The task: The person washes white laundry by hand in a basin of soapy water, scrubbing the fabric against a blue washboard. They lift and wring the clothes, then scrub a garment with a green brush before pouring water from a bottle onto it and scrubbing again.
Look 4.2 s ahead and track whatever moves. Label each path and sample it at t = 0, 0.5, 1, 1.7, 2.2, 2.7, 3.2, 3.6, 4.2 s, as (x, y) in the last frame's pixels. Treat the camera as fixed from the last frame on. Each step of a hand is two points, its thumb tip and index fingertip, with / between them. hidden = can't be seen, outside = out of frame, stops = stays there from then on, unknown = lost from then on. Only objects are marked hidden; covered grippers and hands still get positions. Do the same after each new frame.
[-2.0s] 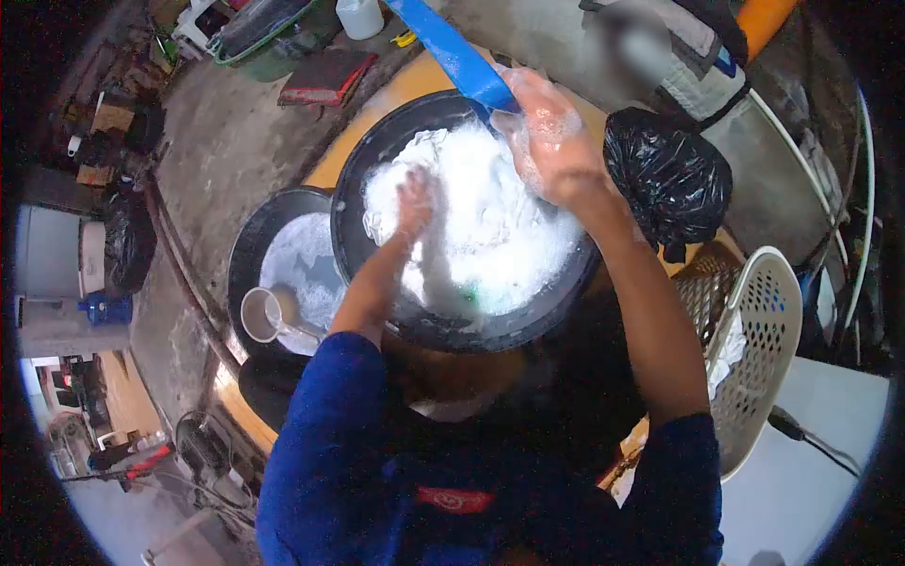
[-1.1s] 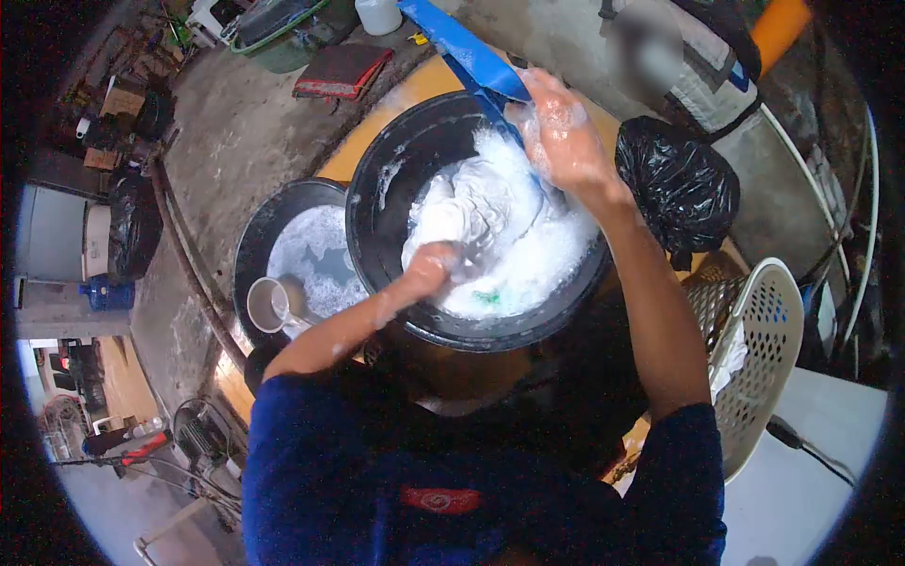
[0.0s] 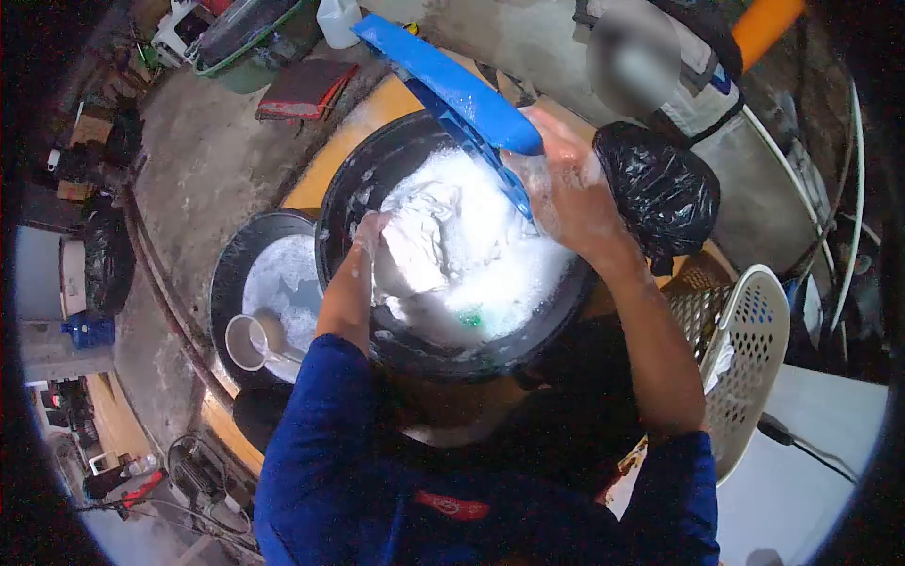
blue plastic washboard: (461, 110) (471, 119) (497, 123) (512, 127) (507, 126) (499, 117) (493, 139) (484, 144) (473, 146)
white garment: (419, 238) (437, 246) (403, 264) (282, 226) (419, 273) (417, 282) (396, 314) (278, 297) (125, 292)
left hand: (393, 218)/(382, 217) (454, 277)/(441, 256) (395, 200)/(392, 161) (149, 135)/(160, 100) (415, 256)/(398, 234) (410, 244)/(396, 235) (370, 277)/(368, 259) (139, 248)/(168, 213) unknown
right hand: (528, 159)/(519, 130) (523, 149)/(522, 119) (542, 130)/(542, 106) (557, 123)/(561, 100) (555, 131)/(557, 108) (551, 132)/(550, 108) (533, 137)/(537, 116) (519, 134)/(516, 113) (520, 134)/(505, 111)

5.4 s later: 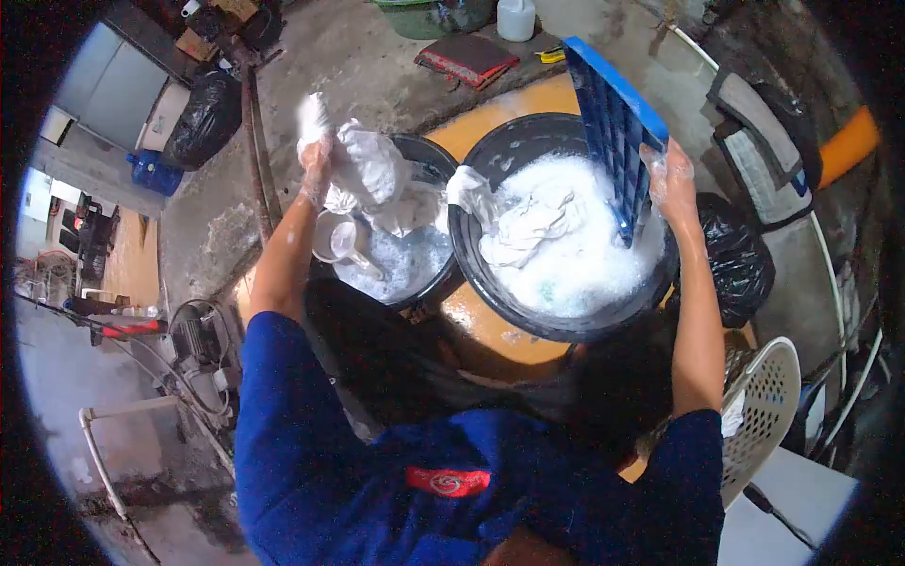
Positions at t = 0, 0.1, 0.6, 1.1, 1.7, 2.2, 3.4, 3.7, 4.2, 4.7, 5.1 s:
blue plastic washboard: (618, 139) (617, 138) (610, 131) (614, 134) (597, 140) (605, 138) (492, 173) (500, 230) stops
white garment: (376, 173) (374, 178) (411, 195) (430, 208) (361, 218) (442, 223) (376, 203) (369, 224) (397, 226) (423, 235) (421, 239)
left hand: (347, 142)/(343, 136) (353, 144)/(348, 137) (491, 199)/(497, 186) (468, 201)/(463, 187) (324, 159)/(319, 144) (541, 225)/(542, 200) (380, 151)/(361, 130) (373, 168)/(364, 139) (459, 218)/(443, 177) (455, 215)/(454, 191) (447, 213)/(453, 198)
right hand: (650, 151)/(650, 133) (649, 150)/(652, 133) (641, 145)/(644, 132) (654, 155)/(654, 135) (636, 169)/(631, 143) (641, 169)/(640, 146) (528, 216)/(516, 189) (437, 189)/(449, 169) (478, 211)/(496, 181) (460, 232)/(485, 199) (459, 241)/(469, 206)

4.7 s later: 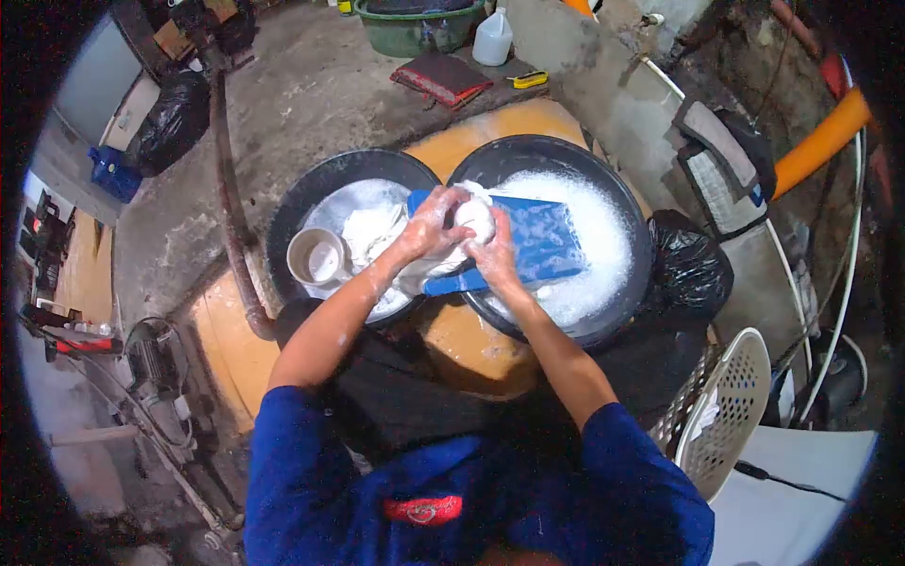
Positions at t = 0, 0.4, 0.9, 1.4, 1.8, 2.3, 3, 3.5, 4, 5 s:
white garment: (427, 243) (423, 248) (412, 251) (413, 252) (417, 254) (418, 253) (370, 217) (302, 193) (296, 225) (304, 213)
left hand: (464, 224)/(463, 200) (452, 223)/(456, 208) (464, 220)/(443, 210) (462, 224)/(443, 215) (457, 225)/(455, 221) (452, 216)/(448, 214) (385, 155)/(381, 117) (197, 0)/outside (121, 68)/(130, 57) (211, 71)/(237, 62)
right hand: (464, 242)/(488, 210) (462, 250)/(471, 217) (455, 252)/(475, 227) (457, 249)/(473, 236) (461, 259)/(475, 245) (456, 248)/(467, 237) (372, 81)/(376, 75) (376, 216)/(377, 209) (389, 185)/(394, 179) (343, 261)/(340, 258)

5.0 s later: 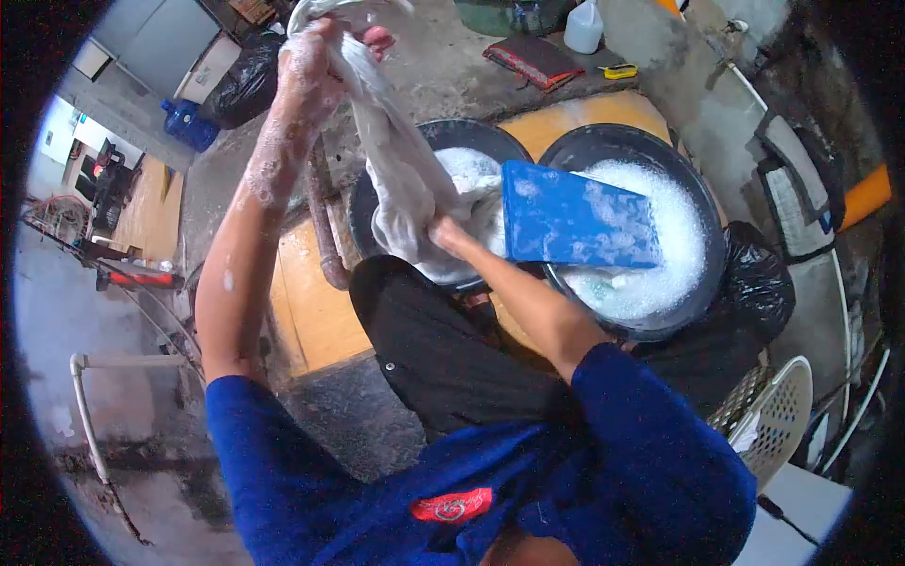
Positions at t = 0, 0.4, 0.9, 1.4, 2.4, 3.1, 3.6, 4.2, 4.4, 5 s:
white garment: (402, 167) (399, 177) (412, 168) (403, 189) (425, 147) (421, 169) (417, 183) (558, 149) (529, 198) (495, 156)
left hand: (326, 19)/(350, 15) (317, 38)/(339, 38) (304, 33)/(329, 30) (292, 82)/(312, 75) (278, 112)/(290, 109) (327, 48)/(355, 53) (290, 82)/(305, 79) (487, 73)/(502, 82) (512, 88)/(526, 102) (419, 50)/(429, 58)
right hand: (429, 221)/(427, 218) (423, 217)/(428, 209) (437, 174)/(427, 177) (435, 148)/(425, 152) outside (502, 159)/(489, 169) (462, 103)/(460, 113) (707, 97)/(692, 87) (601, 218)/(585, 225) (590, 141)/(585, 135)

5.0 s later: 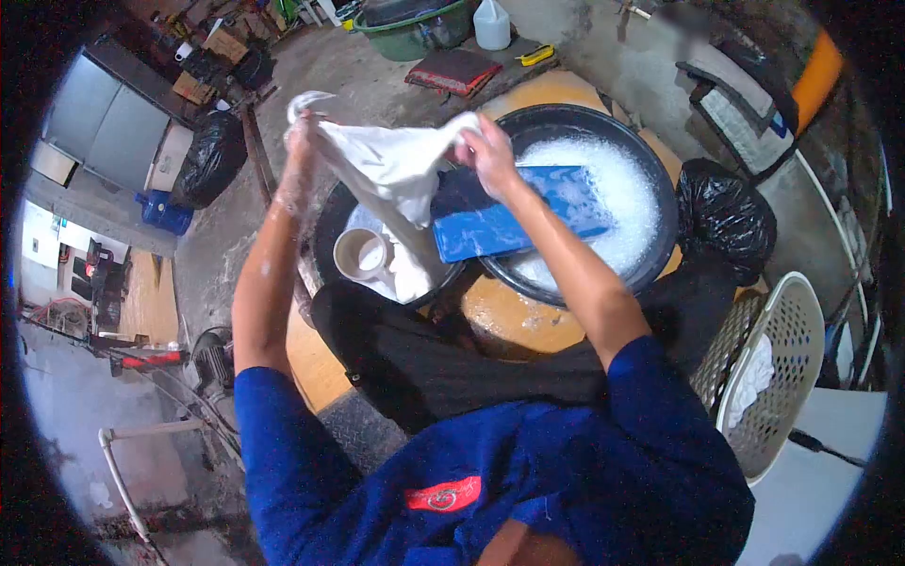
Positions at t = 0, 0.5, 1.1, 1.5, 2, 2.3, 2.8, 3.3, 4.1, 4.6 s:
white garment: (390, 177) (328, 171) (370, 185) (372, 168) (380, 143) (390, 157) (359, 166) (362, 182) (492, 214) (493, 200)
left hand: (308, 110)/(321, 112) (199, 96)/(211, 91) (296, 96)/(311, 104) (251, 97)/(263, 98) (295, 71)/(319, 75) (346, 93)/(366, 88) (294, 93)/(312, 90) (258, 128)/(266, 126) (549, 176)/(532, 171) (454, 244)/(462, 229)
right hand: (464, 134)/(459, 130) (376, 72)/(375, 69) (425, 193)/(425, 178) (429, 111)/(437, 75) (405, 30)/outside (354, 58)/(351, 25) (394, 207)/(398, 199) (377, 107)/(358, 109) (575, 186)/(576, 169) (578, 110)/(585, 90)

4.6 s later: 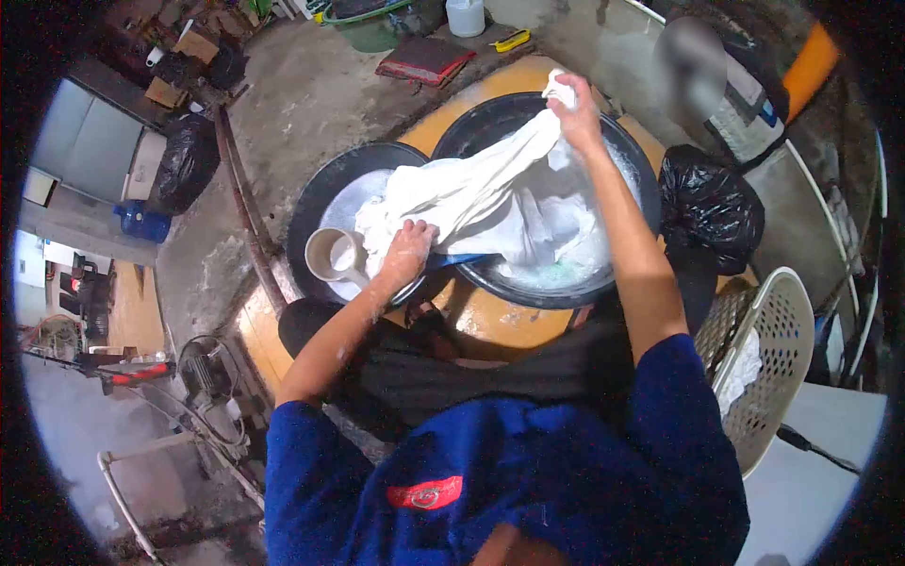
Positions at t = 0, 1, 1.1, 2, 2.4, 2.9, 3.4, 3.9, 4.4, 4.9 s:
left hand: (422, 249)/(430, 232) (401, 137)/(391, 133) (399, 133)/(383, 129) (371, 164)/(363, 168) (407, 202)/(400, 189) (343, 225)/(338, 215) (384, 214)/(384, 211) (360, 202)/(361, 199) (389, 209)/(384, 205) (359, 194)/(349, 188)
right hand: (551, 102)/(558, 80) (511, 165)/(516, 139) (500, 180)/(500, 154) (606, 173)/(608, 164) (508, 157)/(509, 153) (584, 163)/(584, 159) (487, 153)/(494, 145) (527, 130)/(531, 128) (468, 258)/(460, 243) (505, 286)/(506, 279)

